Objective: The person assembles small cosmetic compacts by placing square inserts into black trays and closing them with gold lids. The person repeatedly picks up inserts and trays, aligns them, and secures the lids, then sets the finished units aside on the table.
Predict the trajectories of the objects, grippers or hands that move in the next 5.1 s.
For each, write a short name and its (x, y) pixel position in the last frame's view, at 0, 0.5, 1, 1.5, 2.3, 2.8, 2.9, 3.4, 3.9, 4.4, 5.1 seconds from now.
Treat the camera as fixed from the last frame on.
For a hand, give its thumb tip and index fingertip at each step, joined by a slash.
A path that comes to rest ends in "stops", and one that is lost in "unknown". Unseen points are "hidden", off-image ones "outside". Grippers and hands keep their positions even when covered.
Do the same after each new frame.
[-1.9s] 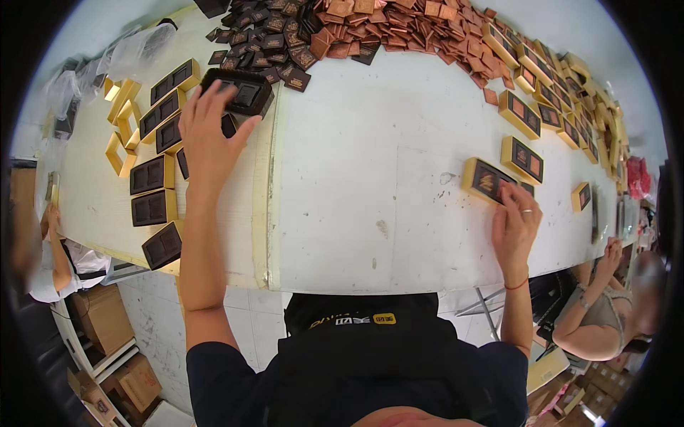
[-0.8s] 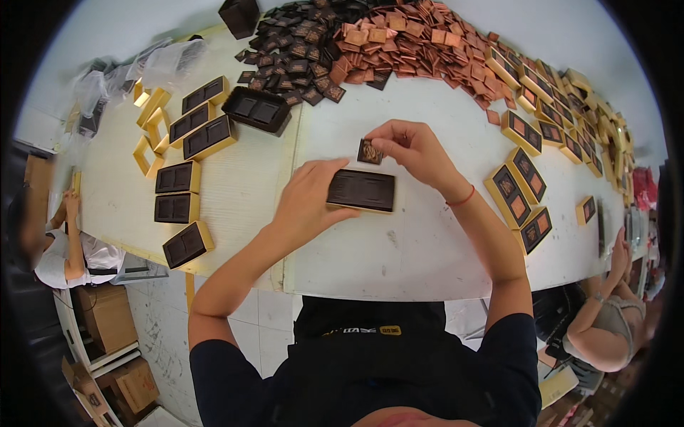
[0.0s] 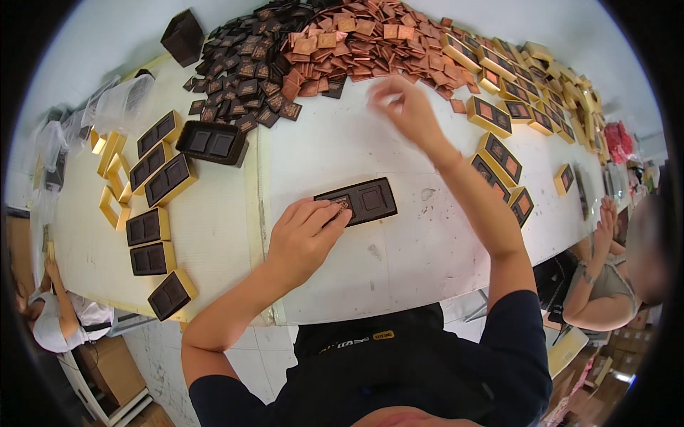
gold box with black tray: (356, 203) (356, 207) (356, 206) (354, 208) (357, 207) (477, 188) (484, 188) stops
gold box with black tray: (171, 294) (171, 294) (171, 294) (171, 294) (171, 294) (179, 297) (198, 287) (320, 215) (334, 199) (341, 201) (341, 206)
dark brown square insert: (340, 205) (344, 210) (340, 208) (343, 209) (347, 206) (457, 183) (479, 179) stops
copper square insert: (381, 98) (390, 147) (386, 188) (377, 202) (450, 201) (487, 201) (493, 201) stops
dark brown square insert: (333, 88) (333, 88) (333, 88) (333, 88) (333, 88) (333, 88) (333, 88) (328, 122) (325, 201) stops
left hand: (335, 228)/(347, 213) (337, 231)/(341, 221) (333, 232)/(338, 221) (335, 231)/(338, 221) (337, 238)/(344, 222) (200, 316)/(165, 295) (214, 308)/(188, 282) (322, 243)/(303, 195) (334, 227)/(311, 173) (327, 225)/(329, 192) (319, 227)/(332, 207)
right hand: (372, 107)/(371, 92) (392, 135)/(389, 129) (401, 188)/(385, 168) (377, 212)/(402, 207) (383, 224)/(370, 205) (450, 197)/(451, 169) (379, 178)/(376, 146) (329, 134)/(329, 116) (330, 196)/(337, 191) (382, 231)/(368, 175) (383, 191)/(366, 161)

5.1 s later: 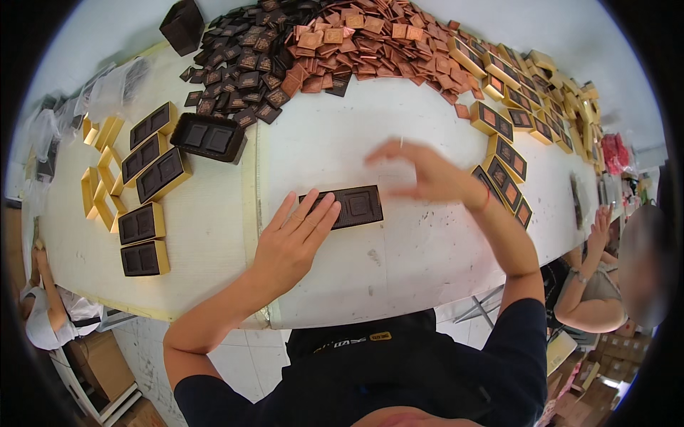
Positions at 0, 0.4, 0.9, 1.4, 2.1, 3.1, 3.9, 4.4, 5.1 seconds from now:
gold box with black tray: (341, 208) (343, 206) (341, 207) (343, 207) (456, 184) (490, 169) stops
gold box with black tray: (144, 258) (144, 258) (144, 258) (144, 258) (145, 259) (331, 215) (340, 214) stops
dark brown square insert: (324, 207) (324, 208) (324, 209) (326, 209) (450, 177) (487, 157) stops
copper square insert: hidden hidden (370, 167) (360, 204) hidden (498, 179) stops
copper square insert: hidden hidden (322, 107) (322, 107) (322, 107) (320, 216) (324, 219) stops
dark brown square insert: hidden hidden (343, 92) (343, 92) (343, 92) (343, 92) (352, 90) (369, 188) (359, 216)
left hand: (317, 229)/(332, 209) (320, 232)/(330, 214) (316, 235)/(321, 212) (321, 232)/(318, 189) (159, 250)/(138, 248) (326, 239)/(313, 191) (320, 241)/(319, 232) stops
right hand: (384, 194)/(369, 163) (317, 83)/(313, 70) (383, 166)/(372, 145) (373, 207)/(366, 189) (469, 206)/(471, 185) (327, 218)/(323, 208) (349, 87)/(349, 79) (381, 188)/(366, 168) (373, 223)/(362, 216)

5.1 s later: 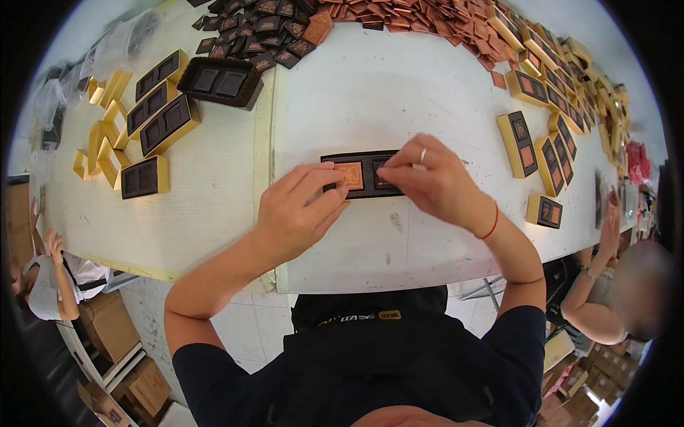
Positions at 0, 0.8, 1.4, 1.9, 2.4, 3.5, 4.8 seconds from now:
gold box with black tray: (363, 174) (512, 135) stops
gold box with black tray: (144, 177) (202, 188) (374, 212) stops
gold box with black tray: (169, 124) (169, 124) (168, 128) (311, 151) (350, 148) (367, 146) (364, 144)
copper square insert: (348, 176) (511, 122) stops
dark brown square insert: (385, 174) (514, 150) stops
dark brown square insert: hidden hidden (340, 70) (424, 116) (342, 144) (351, 148) (344, 146)
left hand: (340, 202)/(341, 192) (230, 208)/(223, 180) (180, 151)/(167, 119) (303, 181)/(296, 128) (345, 177)/(332, 109) (341, 174)/(347, 161) (315, 137)/(301, 115)
right hand: (398, 183)/(387, 175) (410, 137)/(397, 114) (353, 81)/(342, 68) (416, 126)/(420, 109) (346, 142)/(347, 131) (389, 100)/(388, 95) (360, 158)/(333, 123)

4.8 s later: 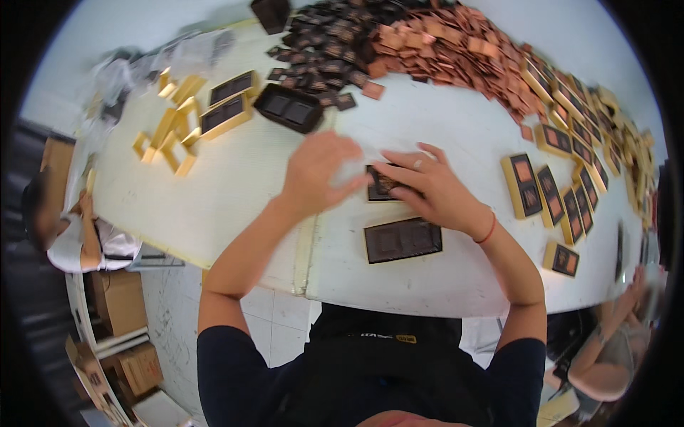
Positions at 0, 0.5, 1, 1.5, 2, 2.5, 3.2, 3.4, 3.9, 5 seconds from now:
gold box with black tray: (401, 183) (513, 206) (510, 177) stops
gold box with black tray: (226, 115) (228, 131) (311, 191) (394, 167) (401, 170) (404, 171) (401, 170) (401, 170) (411, 175) (550, 187)
dark brown square insert: (385, 183) (455, 174) (512, 169) (512, 169) (512, 169) (512, 169) (512, 169) (512, 169) (512, 169) hidden
copper square insert: (372, 90) (372, 90) (378, 87) (380, 160) (385, 168) (389, 167) (386, 169) (386, 169) (397, 168) (552, 175)
dark brown square insert: (345, 101) (345, 101) (345, 101) (345, 101) (345, 101) (385, 104) (417, 164) (417, 165) (426, 180) (554, 200)
left hand: (362, 172)/(352, 151) (224, 158)/(212, 135) (286, 222)/(289, 188) (369, 189)/(367, 145) (376, 191)/(382, 183) (374, 187)/(398, 175) (369, 187)/(389, 174) (369, 188)/(390, 175) (369, 182)/(391, 170) (228, 118)/(221, 100)
right hand: (397, 195)/(378, 162) (527, 198)/(521, 178) (375, 98)/(377, 88) (391, 153)/(380, 150) (375, 124)/(368, 111) (395, 100)/(383, 92) (420, 157)/(411, 149) (418, 160)/(413, 155) (424, 209)/(426, 196) (414, 268)/(418, 215)

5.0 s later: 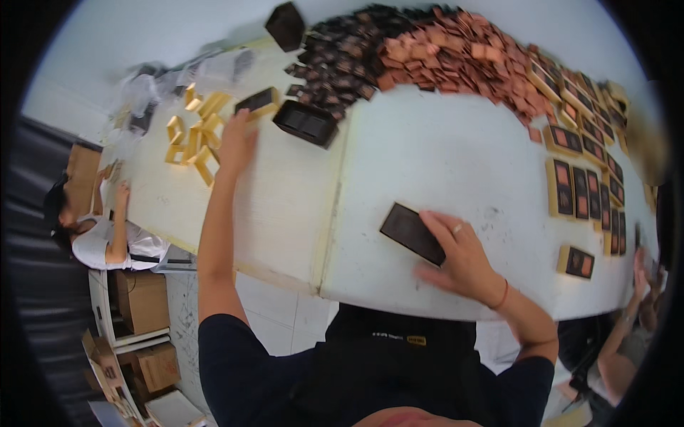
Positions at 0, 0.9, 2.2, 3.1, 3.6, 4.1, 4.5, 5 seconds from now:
gold box with black tray: (415, 234) (429, 246) stops
gold box with black tray: (256, 104) (269, 141) (412, 183) (423, 177) (422, 178) (429, 182) (491, 183) (542, 169)
copper square insert: hidden hidden (402, 171) (410, 179) (414, 181) (418, 184) (482, 168) (540, 155)
dark brown square insert: hidden hidden (364, 93) (362, 91) (441, 172) (447, 187) (502, 182) (550, 179)
left hand: (252, 131)/(245, 115) (265, 156)/(266, 125) (400, 205)/(393, 150) (401, 199)/(412, 188) (397, 200)/(412, 186) (405, 244)/(413, 189) (463, 223)/(479, 178) (303, 129)/(302, 120)
right hand: (422, 268)/(423, 217) (435, 87)/(449, 82) (405, 171)/(396, 160) (361, 95)/(369, 82) (430, 181)/(438, 171) (449, 204)/(439, 185) (501, 207)/(492, 183) (442, 270)/(454, 219)

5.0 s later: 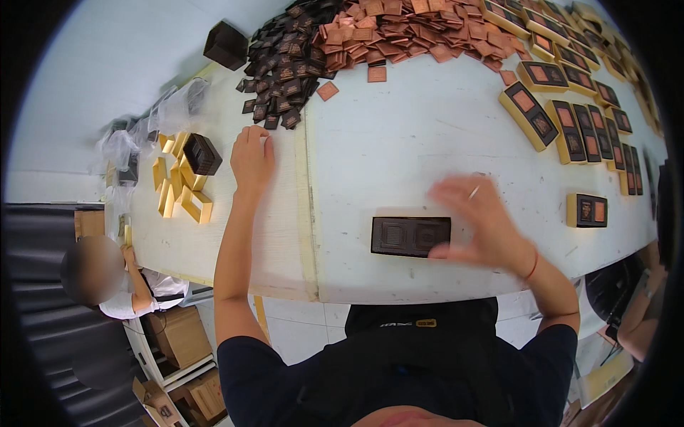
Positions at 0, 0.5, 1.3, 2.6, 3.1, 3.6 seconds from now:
dark brown square insert: (271, 122) (279, 132) (397, 236) (404, 239) stops
copper square insert: (376, 74) (376, 74) (376, 74) (422, 136) (433, 239) (434, 240)
left hand: (269, 139)/(265, 131) (279, 142)/(267, 130) (390, 261)/(388, 209) (390, 258)/(392, 249) (390, 256)/(408, 242) (393, 257)/(399, 246)
right hand: (436, 253)/(435, 197) (425, 264)/(408, 224) (409, 232)/(400, 223) (427, 138)/(430, 131) (448, 237)/(442, 228) (446, 238)/(437, 229)

